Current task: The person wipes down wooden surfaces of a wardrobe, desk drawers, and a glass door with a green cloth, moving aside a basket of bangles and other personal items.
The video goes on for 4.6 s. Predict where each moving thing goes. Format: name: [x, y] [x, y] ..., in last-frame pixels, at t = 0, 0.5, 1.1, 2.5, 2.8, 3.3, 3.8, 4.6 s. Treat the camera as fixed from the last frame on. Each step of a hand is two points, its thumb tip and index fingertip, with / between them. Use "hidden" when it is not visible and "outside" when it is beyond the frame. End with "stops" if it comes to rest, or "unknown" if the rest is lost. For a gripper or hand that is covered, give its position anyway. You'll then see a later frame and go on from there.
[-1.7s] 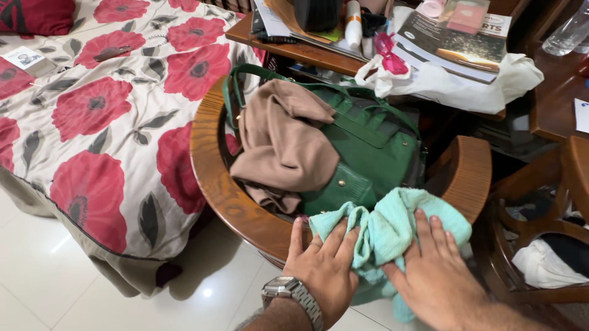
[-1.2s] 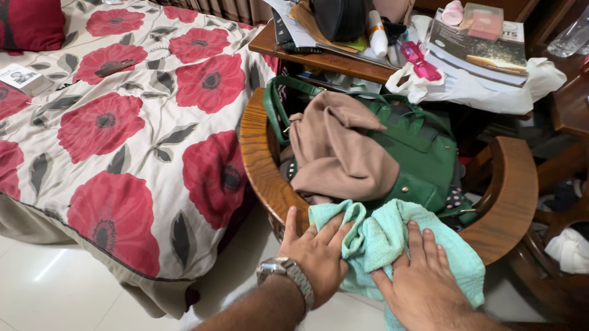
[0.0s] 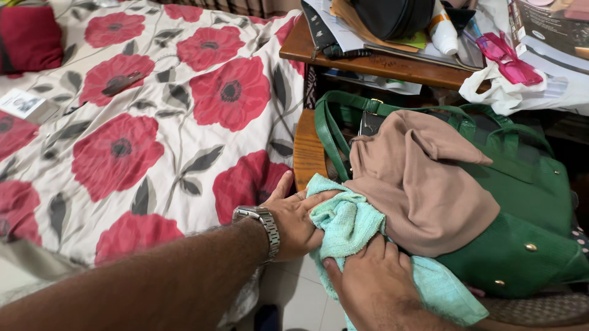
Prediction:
mint green cloth: [354, 228] [334, 196] [325, 174] [500, 327] outside outside outside outside
left hand: [327, 230]/[345, 200] [301, 187]/[331, 172] [301, 165]/[329, 154] outside/[455, 293] outside/[502, 306] outside outside outside
right hand: [327, 267]/[361, 234] [301, 221]/[337, 215] [290, 189]/[323, 195] outside/[530, 320] outside/[581, 318] outside outside outside

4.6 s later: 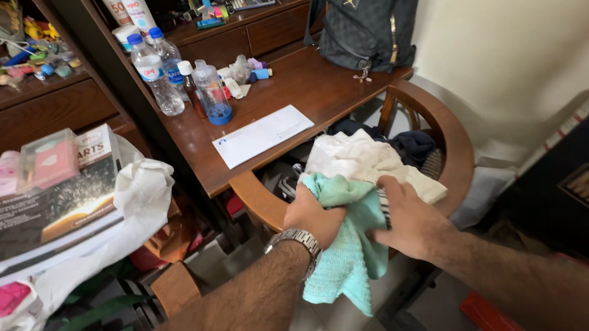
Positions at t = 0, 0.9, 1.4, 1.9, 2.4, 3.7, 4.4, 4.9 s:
mint green cloth: [348, 234] [344, 215] [384, 229] [391, 246] [414, 196] [273, 217] [360, 222] [443, 197]
cream printed shirt: [377, 170] [378, 160] [370, 160] stops
left hand: [346, 211]/[306, 188] [337, 184]/[307, 175] [406, 208]/[384, 177] [414, 211]/[390, 179] [426, 225]/[413, 185] [277, 219]/[280, 188] [359, 251]/[354, 210] [452, 222]/[433, 186]
right hand: [375, 236]/[380, 181] [407, 140]/[403, 123] [403, 187]/[392, 174] [402, 167]/[391, 162] [420, 211]/[418, 171] [286, 225]/[278, 185] [375, 248]/[364, 220] [458, 215]/[446, 192]

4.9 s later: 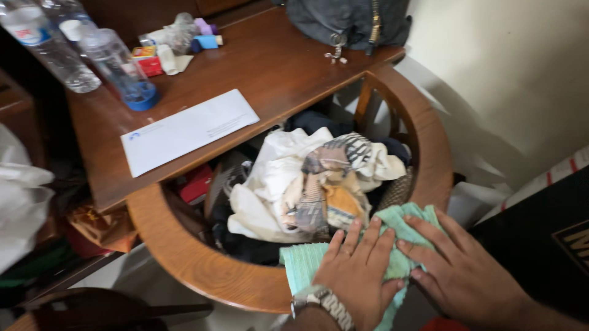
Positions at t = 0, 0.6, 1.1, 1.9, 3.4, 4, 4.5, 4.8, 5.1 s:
mint green cloth: [396, 248] [416, 181] [402, 149] [390, 134] [244, 227] [176, 214] [149, 171] [164, 157] [144, 149]
white envelope: [190, 131] [190, 131] [190, 131] [190, 131] [190, 131] [190, 131] [244, 93] [276, 60] [279, 63]
left hand: [400, 285]/[387, 230] [412, 192]/[412, 156] [393, 147]/[404, 116] [375, 141]/[387, 96] [250, 292]/[274, 257] [121, 220]/[151, 189] [100, 180]/[125, 150] [117, 160]/[131, 135] [111, 144]/[110, 138]
right hand: [411, 276]/[401, 242] [429, 188]/[424, 164] [416, 144]/[414, 124] [402, 114]/[400, 96] [290, 274]/[299, 265] [193, 193]/[206, 173] [246, 119]/[255, 106] [271, 88]/[286, 81] [149, 128]/[139, 107]

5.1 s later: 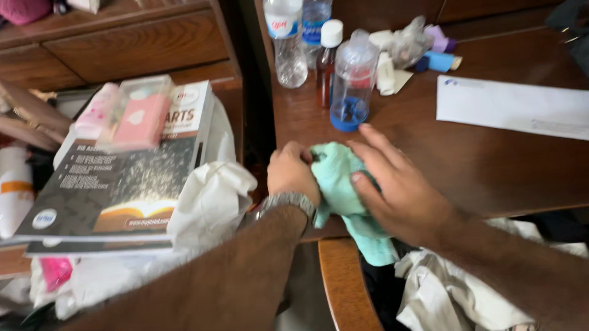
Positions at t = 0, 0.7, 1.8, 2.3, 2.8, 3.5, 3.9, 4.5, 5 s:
mint green cloth: [342, 188] [387, 187] [435, 161] [475, 171] [465, 181] [554, 168] [557, 160] [479, 165] [386, 199]
left hand: [307, 165]/[306, 156] [317, 233]/[301, 188] [302, 228]/[298, 190] [320, 226]/[302, 189] [374, 222]/[357, 178] [441, 212]/[441, 173] [437, 208]/[436, 168] [428, 216]/[429, 176] [351, 224]/[351, 192]
right hand: [367, 176]/[360, 144] [383, 211]/[385, 171] [426, 183]/[440, 146] [467, 195]/[485, 157] [453, 208]/[474, 166] [545, 190]/[578, 153] [541, 182]/[568, 144] [472, 199]/[491, 161] [382, 217]/[393, 179]

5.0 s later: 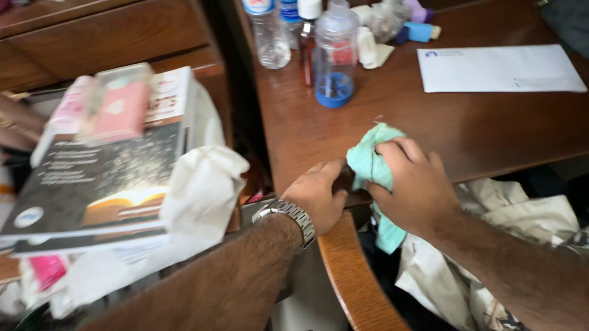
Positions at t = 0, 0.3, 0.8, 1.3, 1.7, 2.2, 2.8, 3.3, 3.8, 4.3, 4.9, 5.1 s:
mint green cloth: [375, 165] [321, 202] outside outside hidden hidden hidden hidden hidden hidden hidden hidden
left hand: [343, 193]/[341, 163] [293, 182]/[276, 169] outside/[57, 324] outside unknown
right hand: [373, 184]/[380, 145] [304, 175]/[299, 169] [86, 301]/[102, 298] outside unknown

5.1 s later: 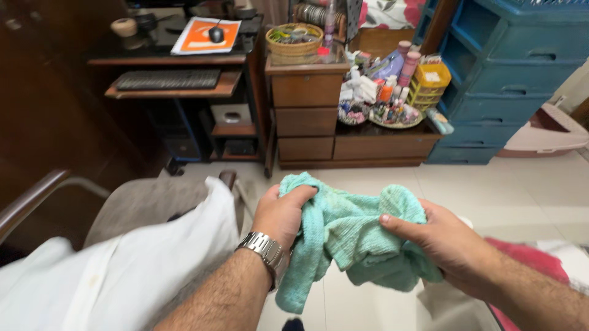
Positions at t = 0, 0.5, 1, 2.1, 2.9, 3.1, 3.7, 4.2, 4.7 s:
mint green cloth: [350, 234] [321, 104] [317, 68] [308, 56] [322, 65] [308, 64] [304, 60] [301, 57] [271, 52]
left hand: [311, 186]/[308, 186] [299, 74]/[299, 81] [298, 50]/[295, 56] [291, 56]/[292, 53] [280, 64]/[278, 54] [278, 68]/[276, 58] [279, 69]/[278, 57] [281, 67]/[277, 57] [272, 52]/[261, 49]
right hand: [382, 216]/[376, 220] [341, 89]/[339, 98] [331, 52]/[330, 61] [314, 64]/[323, 54] [328, 70]/[320, 62] [309, 71]/[302, 63] [301, 72]/[295, 59] [299, 66]/[289, 57] [275, 56]/[268, 49]

